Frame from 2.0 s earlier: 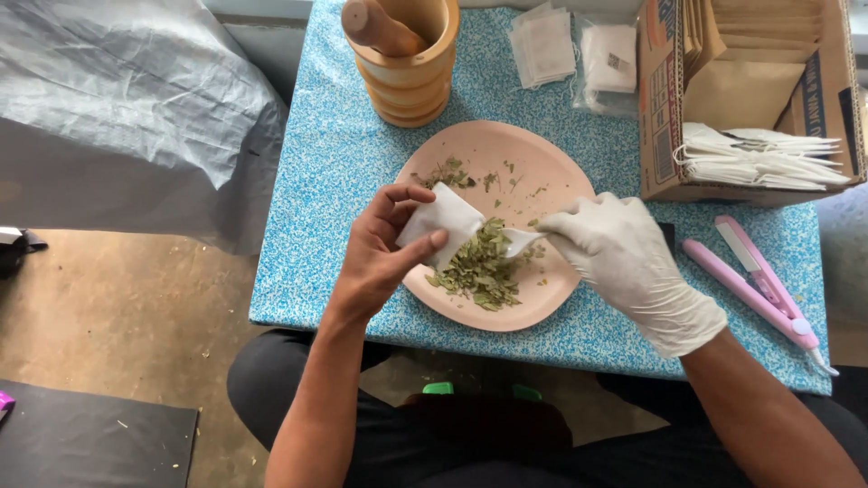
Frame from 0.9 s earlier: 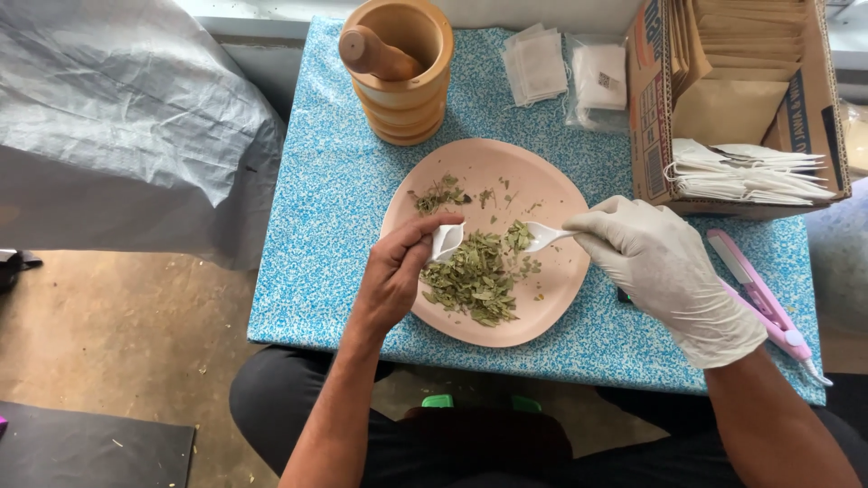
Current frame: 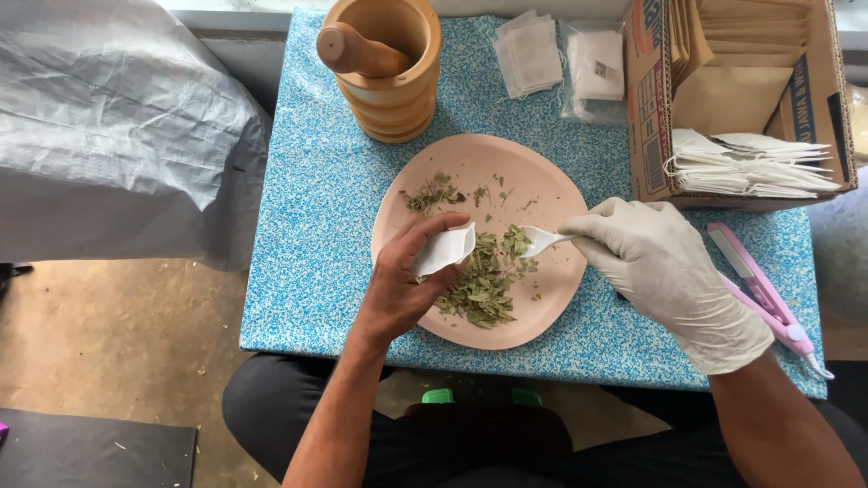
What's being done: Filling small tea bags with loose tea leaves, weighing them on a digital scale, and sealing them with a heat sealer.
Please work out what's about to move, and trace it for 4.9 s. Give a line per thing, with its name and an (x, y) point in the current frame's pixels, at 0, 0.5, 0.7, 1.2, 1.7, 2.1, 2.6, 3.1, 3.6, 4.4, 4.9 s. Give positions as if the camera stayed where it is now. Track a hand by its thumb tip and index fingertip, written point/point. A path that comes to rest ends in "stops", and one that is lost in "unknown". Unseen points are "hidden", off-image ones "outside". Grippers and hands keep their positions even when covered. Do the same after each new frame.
white tea bag: (446, 251) (454, 255) (456, 257) (469, 273) (479, 272) (459, 252) (457, 242) (447, 237) (435, 224) (481, 235) (491, 231)
white plastic spoon: (556, 239) (560, 235) (569, 236) (561, 270) (535, 264) (485, 246) (513, 236) (528, 239) (545, 220) (526, 249) (516, 267)
left hand: (465, 264)/(464, 220) (469, 274)/(471, 221) (470, 284)/(473, 222) (498, 306)/(492, 239) (498, 298)/(498, 237) (471, 272)/(466, 222) (467, 266)/(454, 219) (459, 262)/(441, 214) (447, 247)/(421, 199) (481, 279)/(432, 187) (460, 263)/(467, 234)
right hand: (574, 239)/(559, 228) (582, 242)/(566, 222) (596, 248)/(572, 223) (594, 268)/(569, 253) (592, 246)/(561, 260) (547, 233)/(538, 270) (586, 202)/(577, 263) (564, 227)/(542, 220) (561, 229)/(558, 200) (487, 251)/(489, 246) (498, 232)/(492, 232)

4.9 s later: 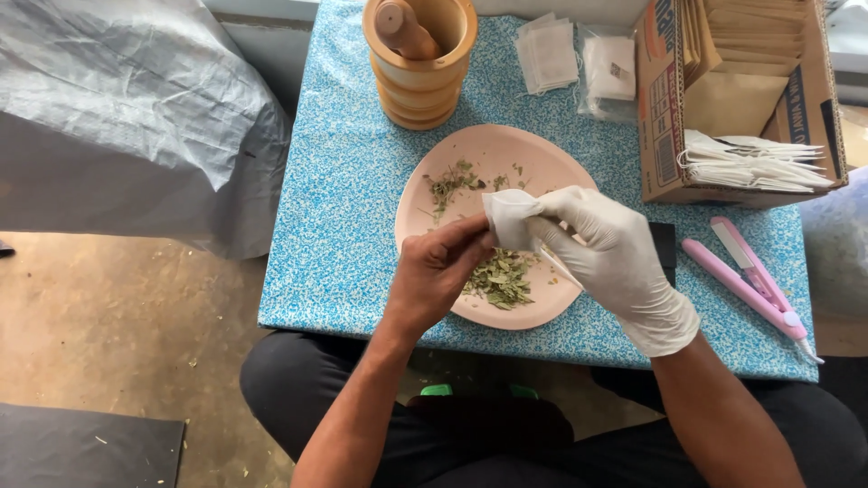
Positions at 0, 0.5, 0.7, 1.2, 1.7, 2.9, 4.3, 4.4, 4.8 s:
white tea bag: (511, 218) (495, 206) (498, 208) (508, 217) (516, 227) (668, 236) stops
left hand: (490, 241)/(497, 213) (481, 228)/(481, 216) (484, 227)/(481, 219) (486, 228)/(489, 218) (489, 230)/(494, 220) (436, 214)/(440, 191) (415, 205)/(422, 192) stops
right hand: (529, 211)/(525, 210) (518, 210)/(517, 206) (514, 210)/(513, 207) (522, 222)/(528, 217) (532, 229)/(534, 209) (726, 222)/(742, 201) (728, 267)/(702, 246) (723, 268)/(701, 241) (714, 268)/(694, 234)

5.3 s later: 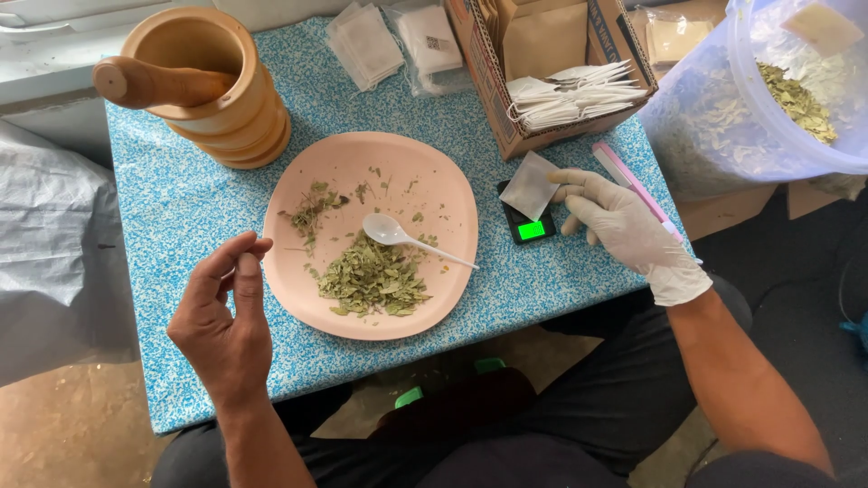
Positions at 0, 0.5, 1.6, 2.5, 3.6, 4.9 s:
white tea bag: (530, 186) (538, 184) (250, 254) (282, 254) (301, 257) (351, 270)
white plastic spoon: (415, 243) (415, 243) (415, 243) (477, 260) (452, 289) (428, 228)
left hand: (248, 257)/(248, 237) (249, 258)/(250, 237) (285, 267)/(208, 221) (297, 275)/(249, 221) (307, 283)/(274, 222) (349, 297)/(339, 228)
right hand: (571, 199)/(547, 177) (584, 197)/(555, 177) (430, 243)/(430, 216) (533, 240)/(510, 248) (475, 283)/(457, 277) (469, 211)/(437, 213)

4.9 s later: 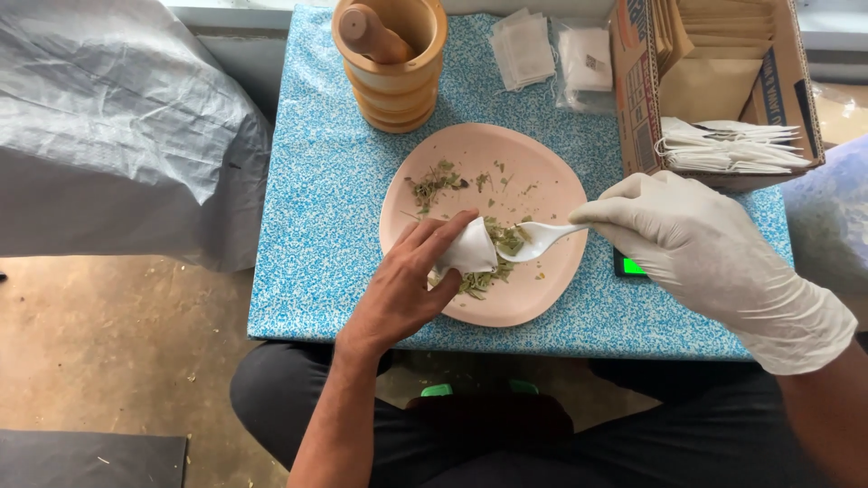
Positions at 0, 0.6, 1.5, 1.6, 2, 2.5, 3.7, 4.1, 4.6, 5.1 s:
white tea bag: (467, 249) (476, 250) (461, 231) (457, 229) (458, 238) (450, 233) (609, 235) (646, 226) (656, 232) (656, 232)
white plastic spoon: (557, 232) (532, 234) (543, 242) (562, 222) (519, 222) (536, 223) (536, 260) stops
left hand: (458, 274)/(474, 208) (467, 281)/(485, 216) (453, 255)/(459, 192) (447, 253)/(454, 190) (447, 262)/(459, 204) (437, 256)/(445, 199) (518, 278)/(484, 185) (455, 241)/(412, 166) (439, 236)/(402, 169) (429, 229)/(391, 166)
right hand: (603, 228)/(570, 220) (595, 210)/(568, 222) (568, 251)/(558, 241) (593, 234)/(580, 221) (557, 222)/(540, 212) (576, 223)/(556, 220) (638, 231)/(630, 186) (674, 214)/(682, 190) (744, 218)/(766, 207) (712, 244)/(764, 225)

